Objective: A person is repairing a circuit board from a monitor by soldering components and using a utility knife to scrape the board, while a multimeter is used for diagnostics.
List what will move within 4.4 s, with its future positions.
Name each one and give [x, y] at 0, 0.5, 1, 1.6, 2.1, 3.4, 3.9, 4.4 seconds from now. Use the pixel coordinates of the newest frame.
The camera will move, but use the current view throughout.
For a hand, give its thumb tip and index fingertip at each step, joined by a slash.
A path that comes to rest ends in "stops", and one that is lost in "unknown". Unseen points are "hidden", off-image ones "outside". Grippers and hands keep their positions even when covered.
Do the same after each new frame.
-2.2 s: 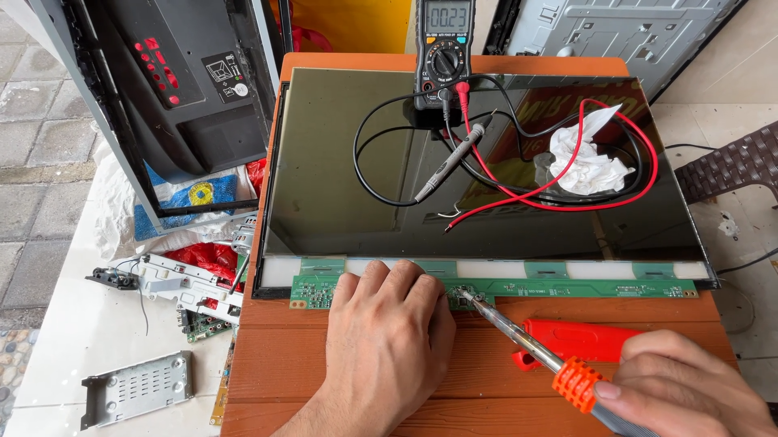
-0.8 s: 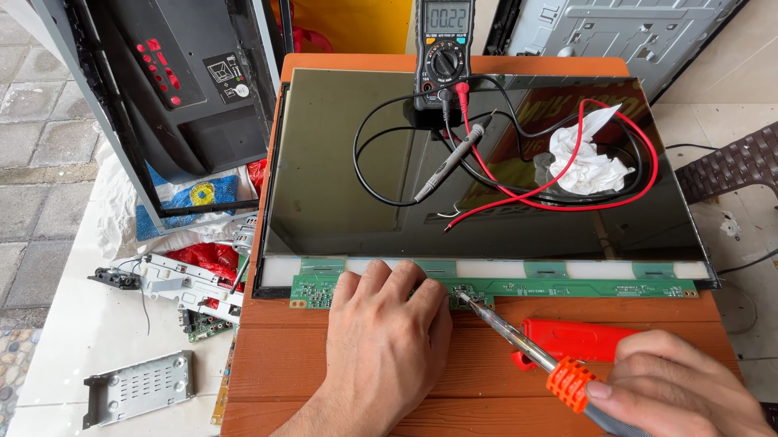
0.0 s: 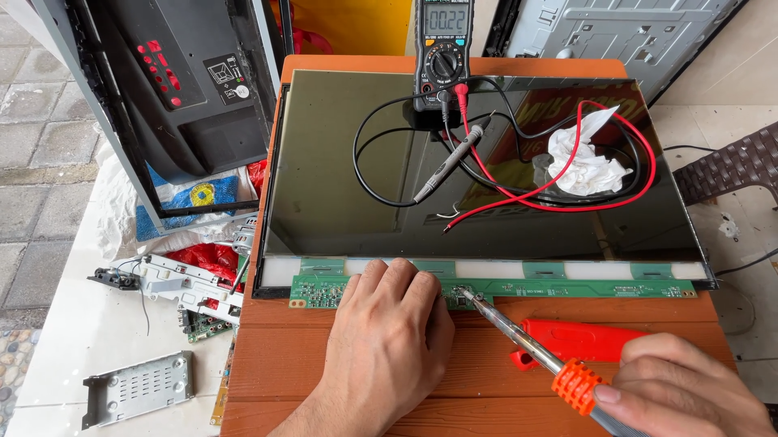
orange and grey soldering iron: [576, 385] [571, 384] [578, 386] [571, 384] [571, 383] [629, 380] [669, 318] outside
left hand: [436, 303]/[434, 301] [437, 306]/[434, 302] [437, 302]/[432, 302] [440, 301]/[434, 301] [438, 303]/[432, 302] [437, 304]/[430, 306] outside outside
right hand: [617, 419]/[614, 396] [605, 416]/[610, 391] [614, 418]/[617, 394] [604, 414]/[609, 389] [604, 414]/[610, 389] [650, 408]/[670, 391] [695, 307]/[652, 330] outside

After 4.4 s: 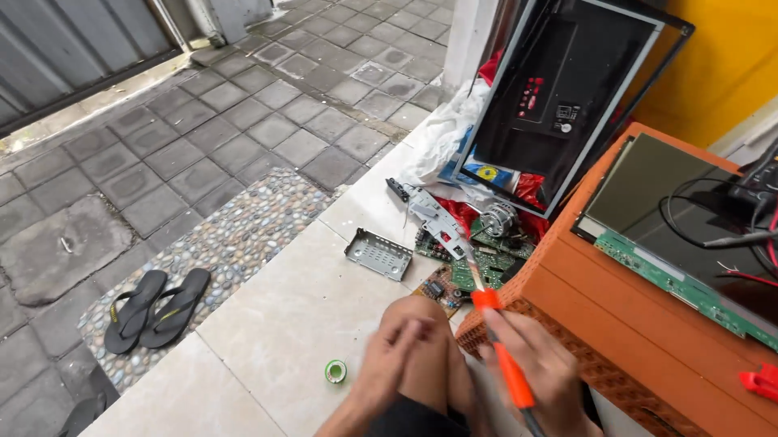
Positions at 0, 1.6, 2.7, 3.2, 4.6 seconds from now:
orange and grey soldering iron: [487, 302] [367, 261] stops
red utility knife: [763, 382] [763, 382] outside outside outside
left hand: [411, 323]/[421, 319] [380, 280]/[376, 287] [730, 265]/[743, 255] [756, 303]/[750, 299] [720, 282]/[726, 275]
right hand: [493, 355]/[499, 317] outside/[598, 436] outside outside outside

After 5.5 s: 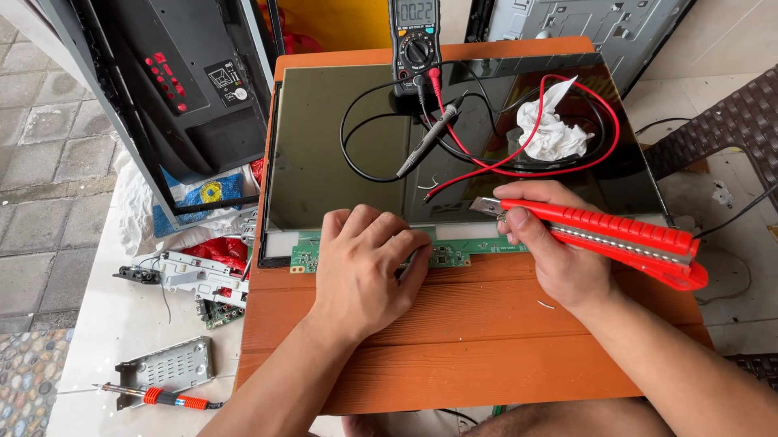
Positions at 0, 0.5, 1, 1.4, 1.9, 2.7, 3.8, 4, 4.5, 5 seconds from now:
red utility knife: [598, 234] [586, 240] [577, 243] [565, 249] [555, 254] [546, 260] [543, 266] stops
left hand: [428, 241]/[425, 242] [429, 247]/[428, 251] [429, 252]/[430, 250] [428, 258]/[430, 252] stops
right hand: [512, 211]/[500, 193] [507, 220]/[493, 200] [493, 232]/[485, 204] [484, 245]/[474, 219] [472, 257]/[465, 232] [466, 262]/[460, 241] stops

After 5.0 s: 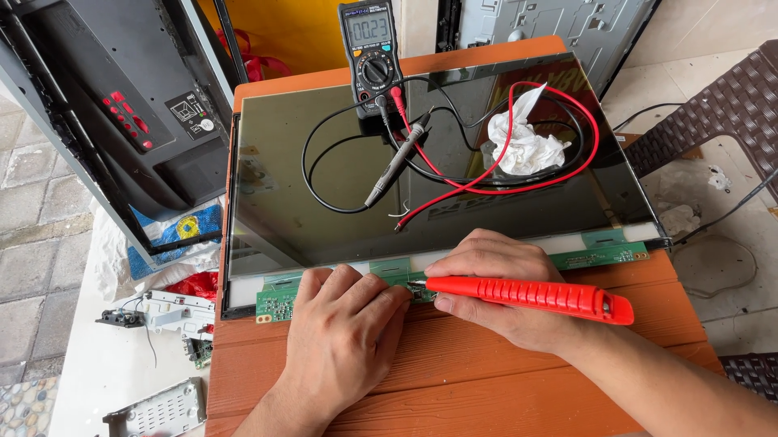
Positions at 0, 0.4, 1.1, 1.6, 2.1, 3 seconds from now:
red utility knife: [526, 294] [527, 294] [529, 294] [528, 296] [528, 297] [543, 285]
right hand: [436, 306]/[433, 281] [436, 307]/[434, 282] [438, 307]/[434, 282] [437, 308]/[432, 283] [436, 308]/[434, 283] [451, 290]/[445, 262]

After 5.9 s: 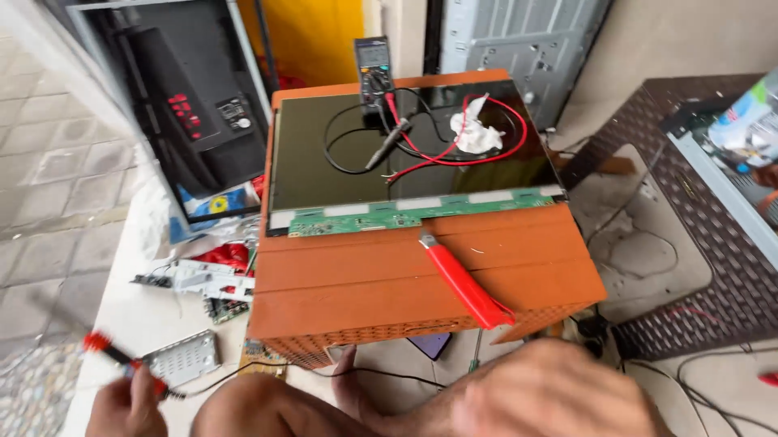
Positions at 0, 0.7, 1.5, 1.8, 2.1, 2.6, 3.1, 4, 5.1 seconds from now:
orange and grey soldering iron: [100, 344] [534, 252] [488, 150] [467, 154] [467, 167] [468, 175] [464, 162] [468, 151] [562, 83]
left hand: [146, 368]/[146, 379] [523, 353]/[502, 338] [379, 212]/[376, 201] [380, 213]/[378, 208] [376, 209]/[377, 210] [377, 230]/[380, 206] [378, 229]/[382, 207] [378, 222]/[378, 205] [379, 218]/[378, 208]
right hand: [473, 410]/[456, 387] [520, 314]/[527, 293] [517, 157]/[508, 141] [495, 163]/[483, 148] [494, 164]/[478, 156] [494, 173]/[482, 167] [482, 181]/[484, 160] [499, 158]/[490, 144] [590, 100]/[579, 86]

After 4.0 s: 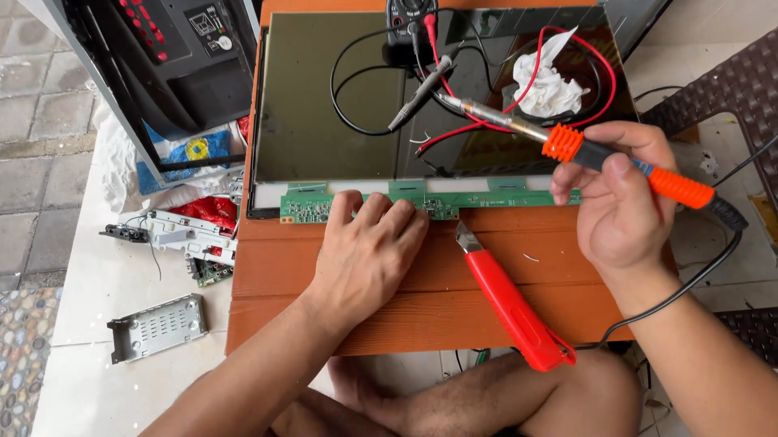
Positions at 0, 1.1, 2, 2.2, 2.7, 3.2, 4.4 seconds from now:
orange and grey soldering iron: [563, 143] [745, 44] [584, 131] [585, 129] [577, 126] [558, 156] [544, 201]
right hand: [616, 163]/[601, 137] outside/[772, 51] [649, 133]/[625, 123] [629, 139]/[627, 120] [626, 138]/[617, 115] [603, 161]/[592, 149] [586, 194]/[572, 192]

